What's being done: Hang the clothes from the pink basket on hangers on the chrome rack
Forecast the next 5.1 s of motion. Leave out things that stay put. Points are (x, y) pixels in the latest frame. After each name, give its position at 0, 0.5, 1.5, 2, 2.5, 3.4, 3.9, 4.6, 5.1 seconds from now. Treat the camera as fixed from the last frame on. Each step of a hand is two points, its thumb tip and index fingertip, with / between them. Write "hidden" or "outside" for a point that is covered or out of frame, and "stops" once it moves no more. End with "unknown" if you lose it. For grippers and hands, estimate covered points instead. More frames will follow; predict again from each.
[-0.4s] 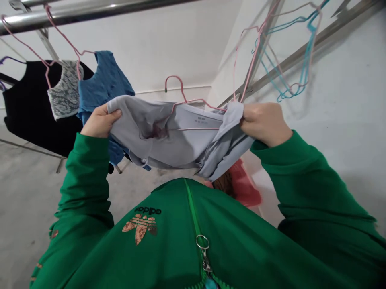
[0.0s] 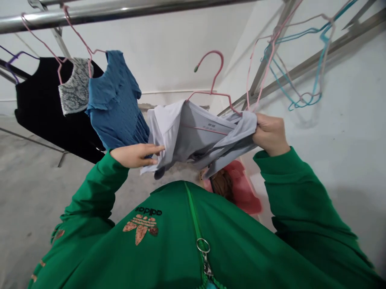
light grey shirt: (196, 140) (205, 145) (198, 147) (197, 148) (196, 150) (186, 141) (184, 136) (187, 137) (189, 134)
dark pink hanger with green tip: (210, 103) (215, 116) (211, 116) (209, 122) (201, 123) (190, 106) (178, 98) (186, 103) (183, 102)
left hand: (156, 156)/(162, 149) (149, 125)/(150, 127) (147, 117)/(143, 121) (147, 121)/(141, 115) unknown
right hand: (251, 125)/(240, 125) (257, 134)/(248, 134) (251, 136)/(243, 138) (248, 140)/(237, 140) (241, 137)/(232, 139) (238, 113)/(234, 109) (253, 110)/(256, 106) (236, 122)/(238, 120) (251, 106)/(247, 104)

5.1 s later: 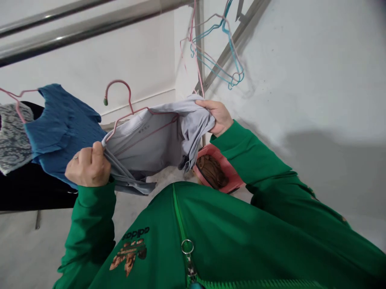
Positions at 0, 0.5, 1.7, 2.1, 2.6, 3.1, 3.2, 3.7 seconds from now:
light grey shirt: (154, 144) (145, 150) (154, 172) (160, 172) (161, 183) (168, 176) stops
dark pink hanger with green tip: (136, 119) (126, 120) (175, 149) (190, 145) (186, 181) (189, 188) (187, 189) (174, 200)
left hand: (100, 152)/(101, 150) (90, 150)/(93, 147) (99, 176)/(99, 173) (111, 178)/(113, 174) (171, 171)/(180, 169) (161, 166)/(164, 164) (159, 166)/(163, 165) (189, 146)/(187, 148)
right hand: (193, 103)/(190, 102) (187, 129)/(190, 128) (175, 151)/(172, 153) (186, 149)/(183, 154) (185, 181)/(180, 183) (189, 188)/(181, 189) (188, 190)/(180, 190) (174, 199)/(169, 198)

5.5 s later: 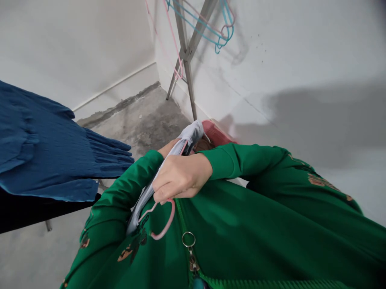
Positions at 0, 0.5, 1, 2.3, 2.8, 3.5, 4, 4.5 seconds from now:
light grey shirt: (172, 157) (170, 154) (155, 173) (139, 150) (157, 149) (161, 152) (153, 172) (156, 164)
dark pink hanger with green tip: (162, 202) (162, 204) (165, 188) (153, 105) (154, 106) (163, 111) (151, 136) (147, 136)
right hand: (162, 202)/(159, 201) (164, 203)/(160, 202) (163, 187)/(161, 186) (141, 102)/(153, 110) (143, 103)/(156, 113) (154, 113)/(166, 121) (143, 136)/(152, 138) (142, 135)/(151, 137)

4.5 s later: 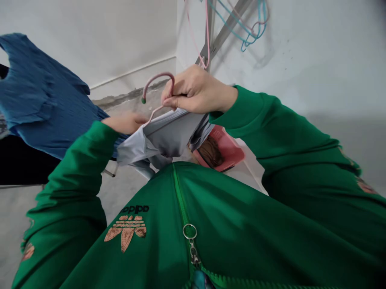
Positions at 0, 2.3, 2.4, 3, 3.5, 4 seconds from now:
light grey shirt: (166, 140) (162, 150) (162, 147) (177, 143) (168, 137) (159, 128)
dark pink hanger with green tip: (166, 107) (142, 158) (140, 158) (134, 155) (133, 122) (133, 106)
left hand: (151, 114)/(148, 118) (122, 147)/(129, 151) (120, 147)/(127, 151) (119, 139)/(117, 147) (105, 129)/(113, 132) (109, 121)/(116, 127)
right hand: (161, 104)/(168, 110) (160, 147)/(162, 144) (166, 145)/(168, 141) (199, 129)/(198, 129) (218, 121)/(219, 113) (197, 99)/(201, 111)

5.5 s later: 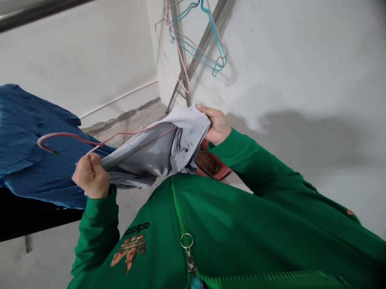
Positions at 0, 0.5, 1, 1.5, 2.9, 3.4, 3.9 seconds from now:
light grey shirt: (157, 149) (144, 155) (160, 160) (149, 148) (83, 136) stops
dark pink hanger with green tip: (118, 138) (114, 139) (124, 138) (87, 107) (3, 89) stops
left hand: (93, 157)/(100, 161) (89, 153)/(96, 155) (108, 138)/(114, 140) (108, 167)/(109, 161) (130, 196)/(134, 195) (165, 194)/(166, 195) (184, 196)/(185, 198)
right hand: (192, 106)/(189, 113) (188, 124)/(185, 110) (178, 153)/(182, 152) (143, 121)/(152, 123) (95, 159)/(93, 141) (193, 189)/(194, 186) (204, 168)/(205, 166)

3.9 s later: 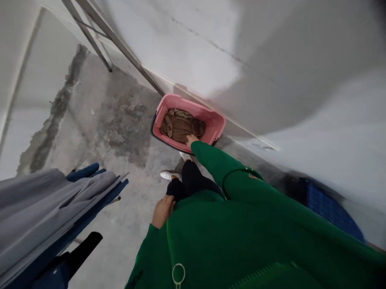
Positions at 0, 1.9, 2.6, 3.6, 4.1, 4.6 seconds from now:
olive-brown garment: (181, 126) (124, 174) (141, 198) (123, 224) (127, 216) (106, 208)
left hand: (172, 202)/(174, 200) (131, 223)/(129, 214) (90, 274)/(86, 255) outside outside outside
right hand: (185, 143)/(186, 138) outside/(69, 267) outside unknown

